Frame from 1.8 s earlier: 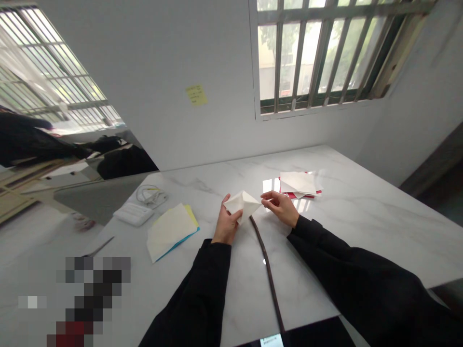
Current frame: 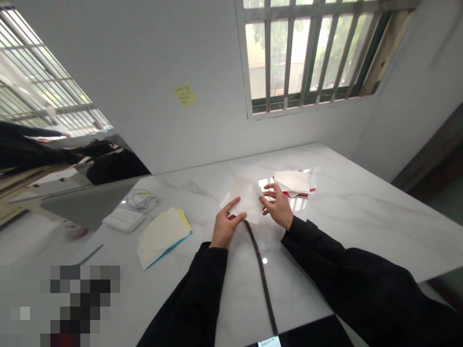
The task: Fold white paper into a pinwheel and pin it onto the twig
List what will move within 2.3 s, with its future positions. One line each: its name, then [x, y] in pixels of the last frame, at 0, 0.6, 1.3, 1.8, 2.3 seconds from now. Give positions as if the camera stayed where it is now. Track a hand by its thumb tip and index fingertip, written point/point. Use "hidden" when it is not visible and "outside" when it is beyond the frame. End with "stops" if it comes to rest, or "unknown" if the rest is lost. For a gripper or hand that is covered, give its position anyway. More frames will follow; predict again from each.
creased white paper sheet: [242, 200] [247, 203] [239, 207] [158, 237] [155, 240]
left hand: [248, 212]/[240, 198] [244, 216]/[238, 194] [229, 202]/[231, 197] [183, 228]/[179, 216] [200, 212]/[195, 203]
right hand: [259, 198]/[265, 190] [262, 198]/[258, 185] [255, 203]/[254, 199] stops

